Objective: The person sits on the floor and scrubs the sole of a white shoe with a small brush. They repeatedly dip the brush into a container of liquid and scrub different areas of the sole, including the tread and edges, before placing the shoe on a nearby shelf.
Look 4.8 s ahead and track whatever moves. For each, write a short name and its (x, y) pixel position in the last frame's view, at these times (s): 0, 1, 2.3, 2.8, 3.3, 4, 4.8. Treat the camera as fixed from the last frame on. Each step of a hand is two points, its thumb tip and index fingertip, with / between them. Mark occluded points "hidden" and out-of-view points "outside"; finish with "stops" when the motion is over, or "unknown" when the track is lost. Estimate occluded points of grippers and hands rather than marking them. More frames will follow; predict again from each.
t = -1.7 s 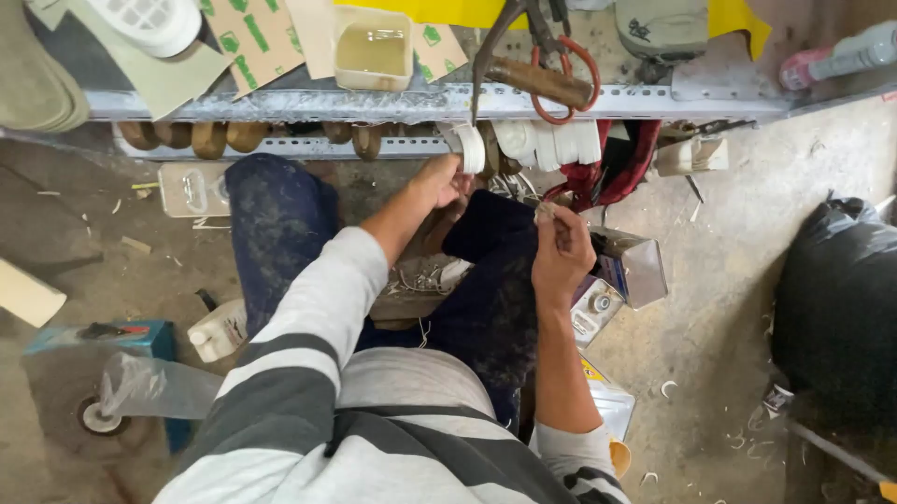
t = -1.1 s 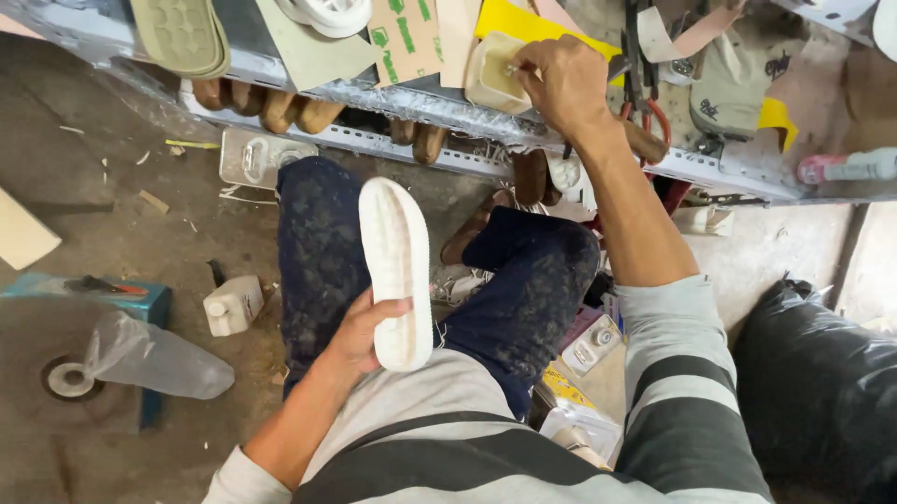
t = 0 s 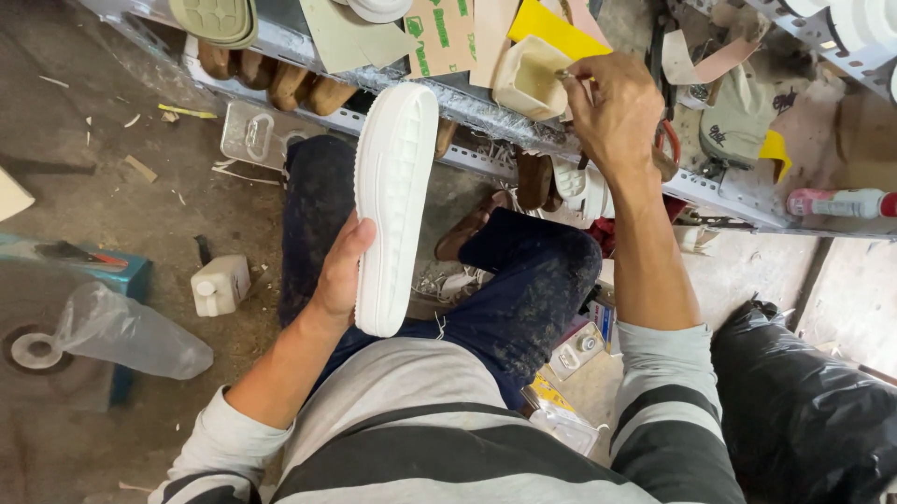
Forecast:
white rubber shoe sole: (394, 210) (470, 270) (470, 279) (450, 289) (436, 295) (381, 403) (399, 275)
small brownish scrubbing brush: (563, 76) (542, 171) (460, 374) (460, 332) (451, 326) (489, 256) (536, 91)
left hand: (369, 224)/(393, 188) (460, 296)/(465, 221) (448, 335)/(440, 241) (435, 322)/(432, 236) (416, 325)/(427, 245) (343, 369)/(375, 235) (367, 254)/(400, 230)
right hand: (568, 68)/(575, 76) (549, 177)/(553, 172) (462, 364)/(460, 364) (460, 331)/(462, 335) (463, 331)/(455, 327) (486, 269)/(483, 259) (540, 86)/(539, 79)

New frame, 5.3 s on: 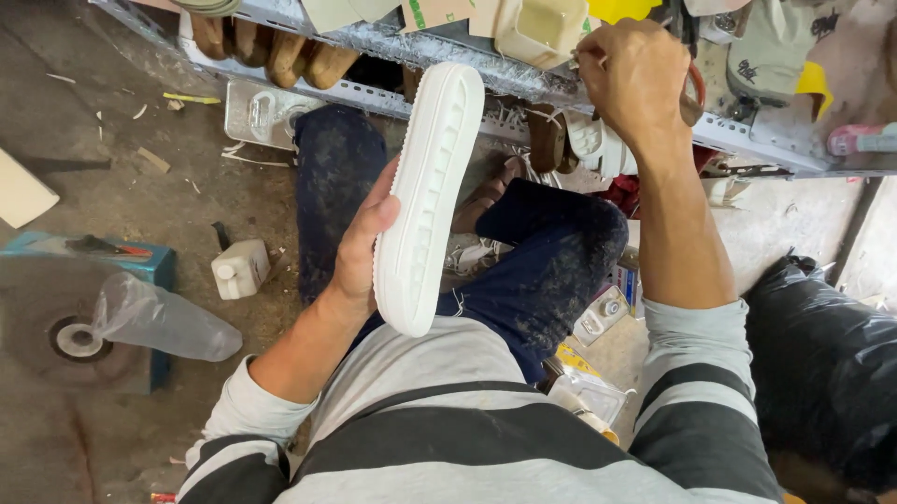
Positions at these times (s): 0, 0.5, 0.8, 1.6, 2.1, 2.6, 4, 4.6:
white rubber shoe sole: (428, 199) (477, 235) (482, 244) (456, 233) (453, 235) (380, 432) (434, 248) (446, 286)
small brownish scrubbing brush: (576, 57) (537, 130) (520, 160) (469, 250) (472, 272) (462, 354) (422, 390) (486, 219)
left hand: (392, 202)/(419, 153) (454, 262)/(464, 176) (461, 287)/(462, 187) (426, 274)/(425, 172) (416, 291)/(408, 177) (363, 342)/(360, 345) (388, 241)/(437, 229) (402, 288)/(441, 260)
right hand: (594, 46)/(586, 50) (545, 120)/(544, 126) (541, 148)/(532, 153) (477, 246)/(475, 249) (484, 286)/(475, 283) (462, 355)/(460, 359) (434, 383)/(422, 375) (491, 220)/(497, 228)

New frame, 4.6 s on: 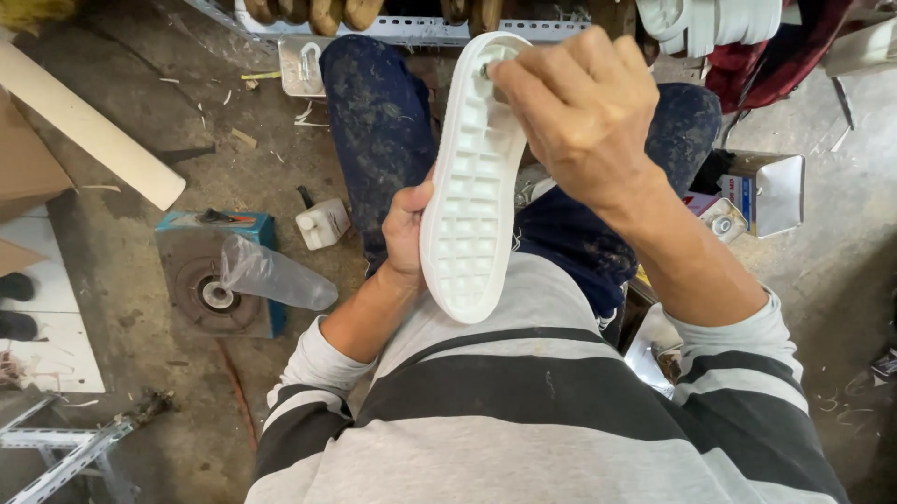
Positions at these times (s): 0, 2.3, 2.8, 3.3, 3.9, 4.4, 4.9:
white rubber shoe sole: (476, 179) (493, 168) (543, 177) (524, 170) (457, 120) (395, 112) (228, 78)
small brownish scrubbing brush: (489, 69) (458, 161) hidden hidden (613, 200) (625, 141) (749, 18)
left hand: (428, 184)/(469, 153) (452, 146)/(487, 157) (503, 191)/(532, 126) (502, 143)/(515, 140) (427, 90)/(463, 86) (353, 99)/(406, 67) (194, 118)/(204, 52)
right hand: (493, 66)/(505, 80) (479, 154)/(469, 149) unknown

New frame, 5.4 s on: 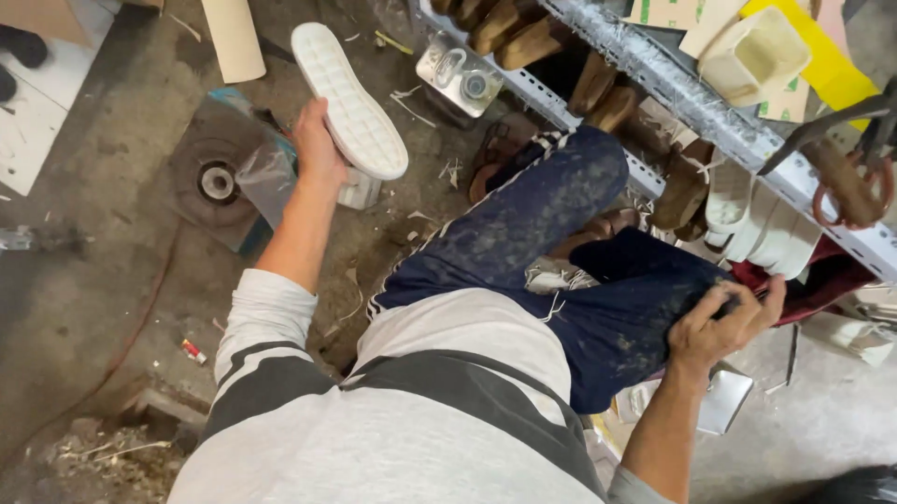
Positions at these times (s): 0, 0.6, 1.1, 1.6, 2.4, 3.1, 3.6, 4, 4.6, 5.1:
white rubber shoe sole: (349, 101) (457, 52) (445, 38) stops
white rubber shoe sole: (727, 200) (727, 200) (727, 200) (727, 200) (621, 250) (535, 179) (538, 135) (571, 115) (635, 115) (696, 166)
small brownish scrubbing brush: hidden hidden hidden (776, 378) (849, 261) (770, 79) (731, 86) (765, 80) (804, 103) (764, 117)
left hand: (328, 104)/(331, 101) (446, 32)/(453, 21) (438, 37)/(432, 8) (687, 212)/(664, 227) (558, 274)/(568, 257) (506, 171)/(548, 193) (500, 141)/(542, 162) (535, 124)/(562, 121) (585, 112)/(616, 112) (623, 185)/(651, 130)
right hand: (734, 295)/(728, 294) (746, 308)/(755, 301) (746, 293)/(748, 291) (788, 381)/(797, 384) (859, 266)/(867, 265) (776, 81)/(781, 73) (734, 86)/(741, 80) (769, 82)/(770, 81) (812, 109)/(804, 110) (764, 122)/(782, 119)

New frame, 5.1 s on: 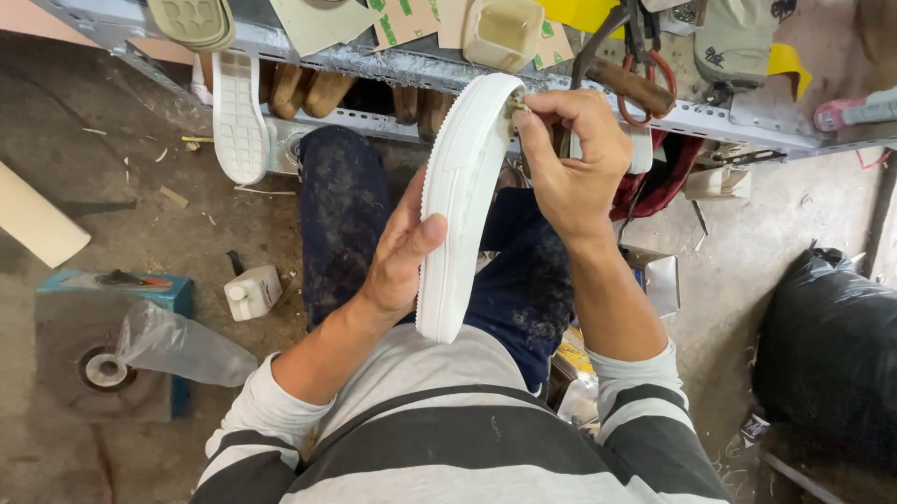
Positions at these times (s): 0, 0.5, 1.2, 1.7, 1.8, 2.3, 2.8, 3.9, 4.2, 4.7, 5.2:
white rubber shoe sole: (464, 207) (466, 209) (472, 229) (416, 213) (416, 221) (391, 318) (375, 246) (393, 170) (424, 193) (425, 193) (433, 208)
small brownish scrubbing brush: (516, 104) (499, 167) (509, 167) (445, 289) (445, 295) (485, 204) (525, 32) (532, 66) (481, 92) (458, 206) (487, 131)
left hand: (440, 220)/(443, 148) (449, 238)/(444, 150) (450, 243)/(451, 161) (388, 202)/(399, 135) (386, 242)/(388, 160) (324, 351)/(325, 199) (349, 223)/(411, 222) (365, 184)/(396, 146) (397, 205)/(430, 150) (407, 229)/(417, 149) (411, 245)/(426, 160)
right hand: (519, 107)/(529, 100) (500, 158)/(494, 160) (511, 170)/(507, 173) (452, 283)/(444, 282) (453, 292)/(446, 289) (492, 215)/(482, 197) (529, 29)/(534, 23) (544, 66)/(541, 69) (494, 87)/(488, 91) (463, 205)/(453, 203) (493, 127)/(490, 131)

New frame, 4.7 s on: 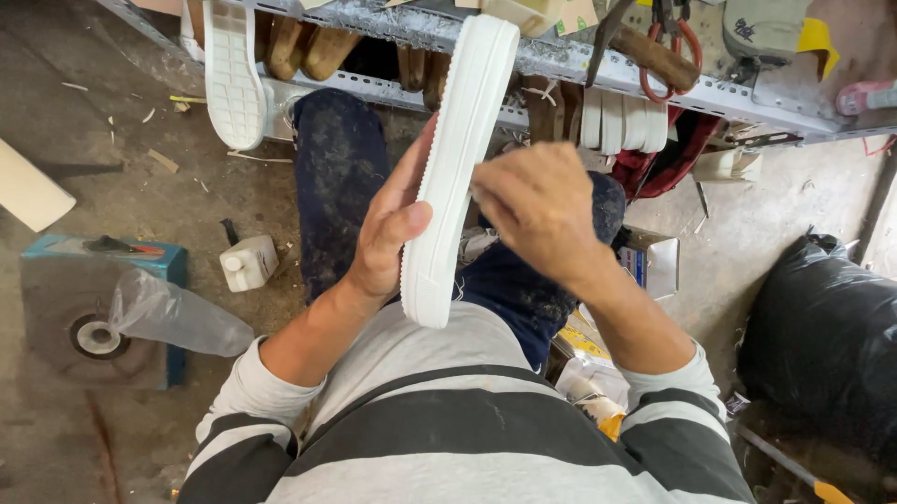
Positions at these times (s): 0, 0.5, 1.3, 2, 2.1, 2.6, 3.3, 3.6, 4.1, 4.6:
white rubber shoe sole: (455, 171) (463, 176) (399, 176) (402, 404) (406, 365) (436, 211) (453, 237) (429, 229) (420, 223) (344, 197)
small brownish scrubbing brush: (475, 183) (513, 104) (435, 248) (442, 326) (461, 350) (428, 260) (474, 182) (432, 259) (399, 268) (430, 258)
left hand: (426, 208)/(436, 121) (431, 225)/(446, 133) (379, 280)/(350, 163) (387, 328)/(371, 296) (390, 308)/(374, 254) (391, 217)/(431, 189) (411, 247)/(456, 217) (384, 243)/(423, 204) (377, 234)/(417, 191) (313, 192)/(343, 174)
right hand: (481, 182)/(471, 180) (520, 99)/(517, 104) (454, 254)/(441, 249) (443, 321)/(438, 328) (457, 335)/(450, 336) (442, 258)/(433, 255) (476, 178)/(485, 186) (440, 254)/(441, 257) (405, 274)/(407, 270) (446, 258)/(438, 253)

